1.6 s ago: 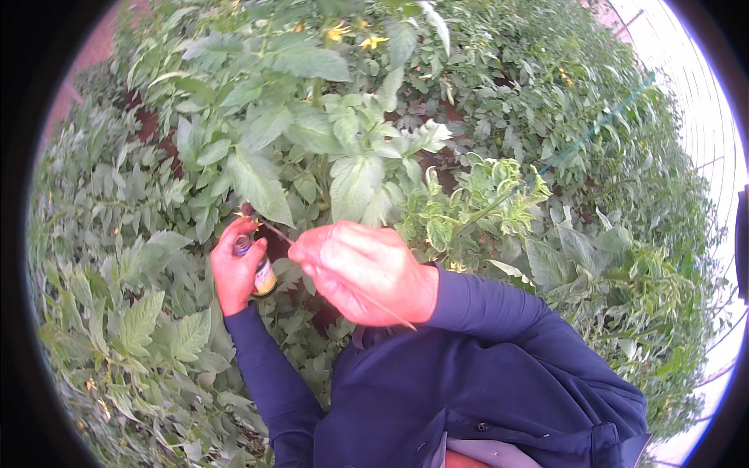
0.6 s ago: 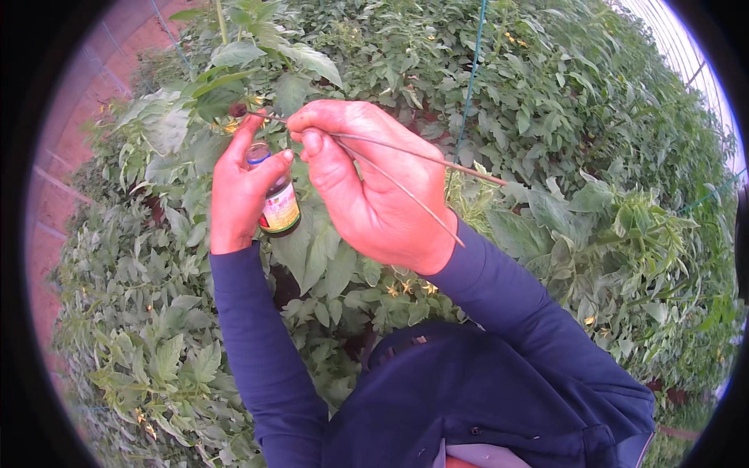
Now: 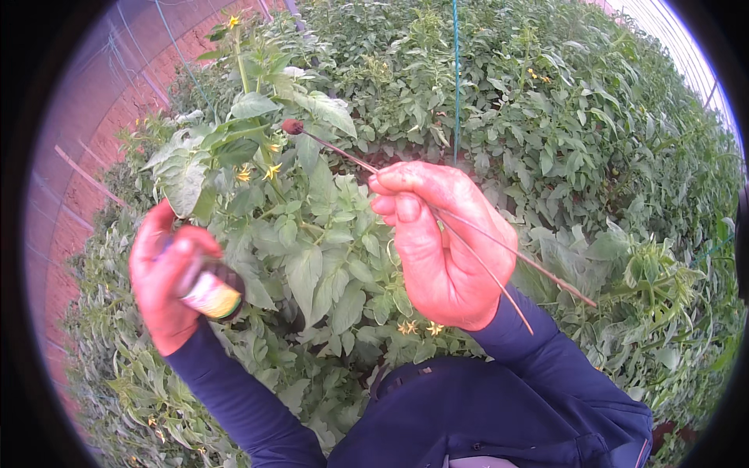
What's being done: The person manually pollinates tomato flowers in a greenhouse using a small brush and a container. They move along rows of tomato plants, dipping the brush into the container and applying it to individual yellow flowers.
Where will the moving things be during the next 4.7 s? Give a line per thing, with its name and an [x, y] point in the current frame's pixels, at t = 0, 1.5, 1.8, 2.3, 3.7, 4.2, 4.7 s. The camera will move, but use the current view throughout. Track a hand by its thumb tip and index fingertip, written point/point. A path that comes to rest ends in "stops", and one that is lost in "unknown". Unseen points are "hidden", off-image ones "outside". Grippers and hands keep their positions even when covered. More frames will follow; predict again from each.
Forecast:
small bottle with yellow label: [205, 287] [202, 76] [207, 81] [205, 85] [146, 195] [141, 203] [178, 168]
wire-handled brush with brown fuzzy tip: [421, 199] [249, 30] [248, 23] [264, 16] [164, 228] [172, 215] [185, 143]
left hand: [179, 236]/[181, 183] [207, 54]/[254, 28] [213, 56]/[257, 32] [213, 60]/[256, 36] [140, 167]/[152, 147] [136, 174]/[148, 154] [180, 152]/[199, 132]
right hand: [404, 197]/[388, 171] [230, 37]/[238, 20] [225, 31]/[234, 15] [240, 23]/[247, 10] [139, 271]/[140, 252] [171, 228]/[170, 222] [169, 166]/[183, 149]

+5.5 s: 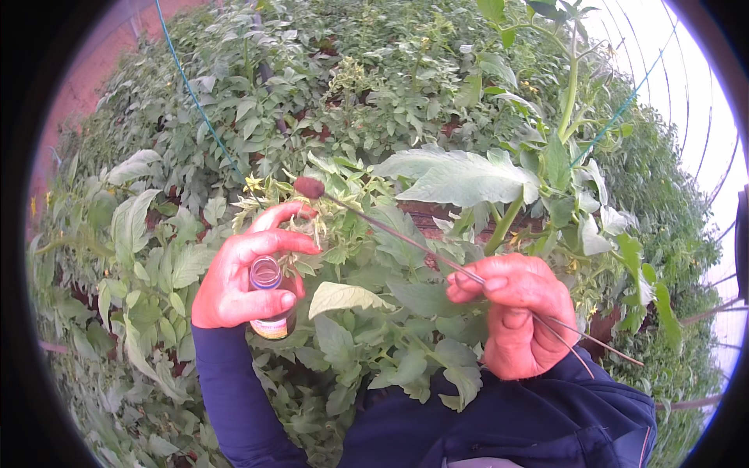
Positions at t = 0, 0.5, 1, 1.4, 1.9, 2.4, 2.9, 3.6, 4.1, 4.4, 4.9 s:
small bottle with yellow label: [268, 292] [279, 298] [283, 309] [287, 326] [298, 323] [327, 325] [343, 327] [346, 329] [267, 345] [237, 373] [230, 445]
wire-handled brush with brown fuzzy tip: [468, 275] [473, 275] [476, 253] [420, 224] [365, 195] [358, 193] [353, 182] [353, 190] [452, 236] outside hidden
left hand: [289, 304]/[312, 249] [302, 308]/[318, 250] [306, 320]/[321, 266] [315, 347]/[323, 297] [323, 344]/[329, 293] [347, 339]/[347, 285] [365, 339]/[361, 285] [368, 342]/[355, 283] [293, 348]/[250, 278] [240, 350]/[200, 293] [223, 430]/[185, 392]
right hand: [503, 313]/[483, 288] [516, 301]/[497, 283] [529, 269]/[503, 261] [424, 238]/[400, 210] [345, 202]/[330, 189] [352, 195]/[337, 186] [361, 171]/[348, 178] [369, 164]/[355, 179] [522, 266]/[482, 225] outside unknown

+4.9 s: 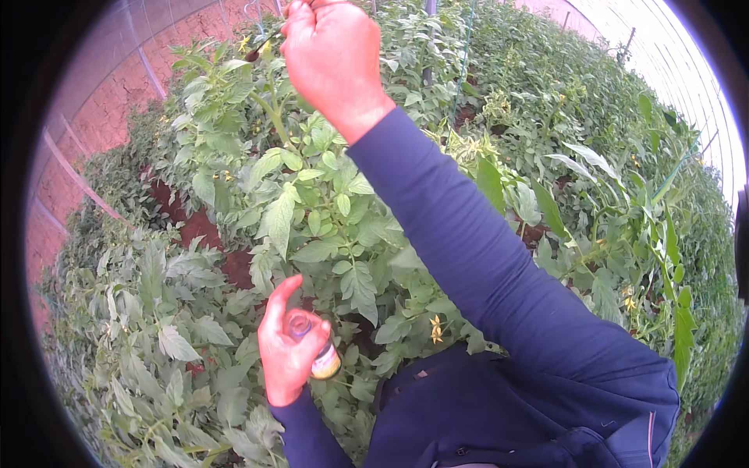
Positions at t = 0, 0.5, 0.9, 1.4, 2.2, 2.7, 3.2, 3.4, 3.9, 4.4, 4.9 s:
small bottle with yellow label: [316, 349] [298, 392] [296, 388] [298, 362] [304, 342] [294, 336] [285, 329] [291, 328] [307, 332] [310, 332] [315, 335]
wire-handled brush with brown fuzzy tip: [293, 21] [338, 16] [346, 29] [346, 54] [363, 44] [380, 75] [344, 164] [402, 86] [340, 93] [345, 82] [361, 66]
left hand: [324, 328]/[299, 281] [299, 375]/[262, 337] [294, 368]/[258, 341] [296, 345]/[263, 322] [305, 325]/[271, 298] [296, 320]/[263, 296] [294, 321]/[260, 294] [301, 320]/[274, 295] [320, 325]/[299, 302] [321, 325]/[298, 301] [327, 328]/[302, 303]
right hand: [299, 2]/[298, 9] outside/[332, 1] [348, 22]/[335, 22] [355, 47]/[341, 44] [371, 41]/[357, 33] [455, 61]/[413, 57] [377, 125]/[356, 141] [434, 64]/[412, 65] [335, 85]/[333, 90] [346, 71]/[341, 77] [361, 61]/[355, 65]

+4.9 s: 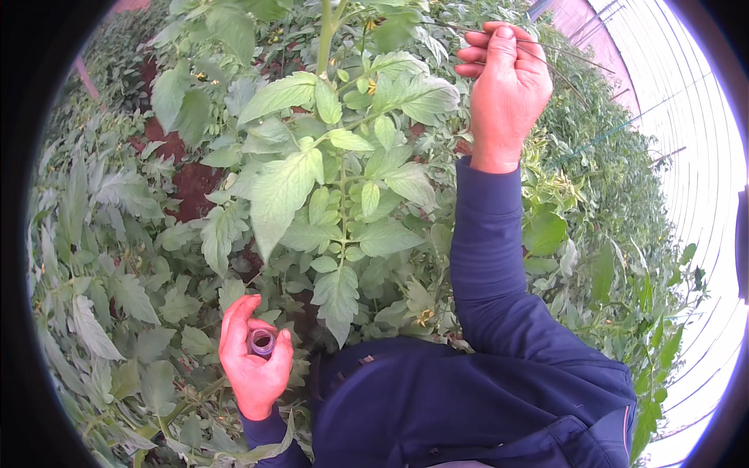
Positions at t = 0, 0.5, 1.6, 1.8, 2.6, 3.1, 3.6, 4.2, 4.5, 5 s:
small bottle with yellow label: [263, 344] [271, 343] [274, 345] [276, 343] [278, 349] [276, 349] [254, 354] [209, 374] [203, 356] [163, 259]
wire-handled brush with brown fuzzy tip: [491, 34] [467, 30] [473, 61] [480, 62] [476, 70] [463, 68] [595, 111] [224, 215] [167, 202] [233, 77]
left hand: [279, 336]/[256, 297] [288, 336]/[268, 303] [292, 339]/[266, 302] [294, 338]/[269, 300] [295, 343]/[271, 306] [293, 344]/[270, 306] [271, 346]/[241, 308] [224, 359]/[190, 327] [216, 341]/[182, 310] [159, 230]/[143, 214]
right hand: [499, 29]/[482, 27] [484, 23]/[467, 22] [512, 81]/[495, 71] [518, 84]/[503, 74] [501, 74]/[488, 68] [495, 71]/[483, 64] [668, 171]/[651, 141] [199, 241]/[191, 206] [151, 207]/[151, 204] [219, 84]/[216, 85]

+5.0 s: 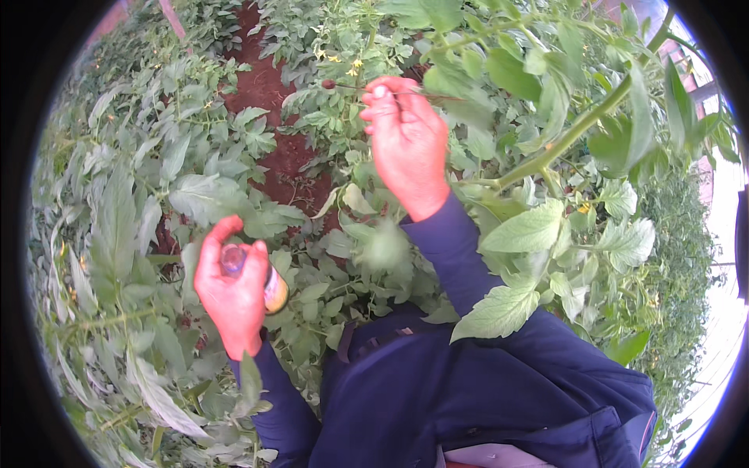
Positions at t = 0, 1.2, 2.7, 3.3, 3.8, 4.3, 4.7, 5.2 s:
small bottle with yellow label: [259, 278] [314, 102] [310, 122] [297, 122] [285, 64] [269, 34] [294, 11] [319, 3]
wire-handled brush with brown fuzzy tip: [392, 92] [395, 61] [405, 89] [409, 85] [366, 68] outside outside outside
left hand: [259, 245]/[238, 218] [338, 95]/[349, 88] [329, 113]/[340, 103] [314, 111]/[325, 100] [299, 49]/[308, 37] [279, 24]/[294, 14] [306, 5]/outside outside
right hand: [373, 95]/[365, 92] [382, 59]/[382, 56] [389, 88]/[387, 86] [398, 83]/[393, 80] [374, 77]/[362, 70] outside outside outside

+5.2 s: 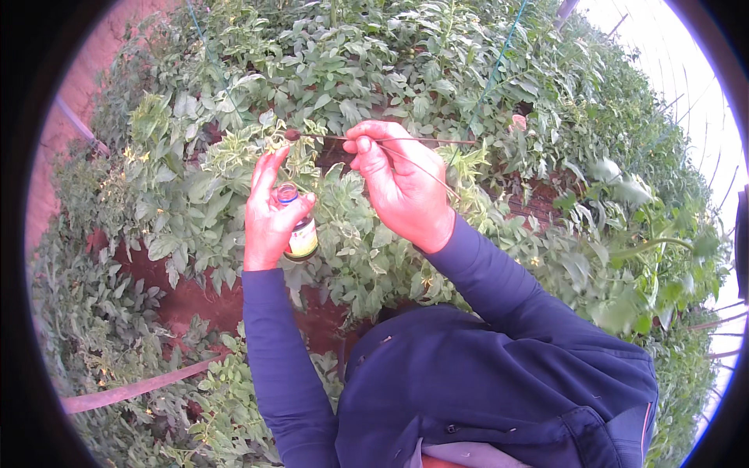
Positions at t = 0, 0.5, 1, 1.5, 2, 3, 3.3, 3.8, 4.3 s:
small bottle with yellow label: [297, 226] [296, 221] [301, 244] [303, 262] [306, 265] [188, 267] [160, 258] [145, 286] [139, 294]
wire-handled brush with brown fuzzy tip: [380, 140] [367, 136] [379, 155] [446, 157] [425, 160] [344, 196] [207, 182] [157, 152] [150, 145]
left hand: [310, 199]/[286, 149] [307, 192]/[288, 152] [313, 225]/[300, 184] [316, 242]/[308, 206] [320, 245]/[310, 211] [177, 239]/[159, 213] [150, 238]/[140, 212] [144, 268]/[134, 244] [136, 277]/[126, 255]
right hand: [361, 141]/[355, 132] [351, 142]/[344, 134] [363, 158]/[348, 151] [425, 159]/[413, 154] [400, 167]/[389, 161] [372, 200]/[357, 197] [217, 187]/[205, 182] [149, 156]/[148, 149] [143, 152]/[140, 148]

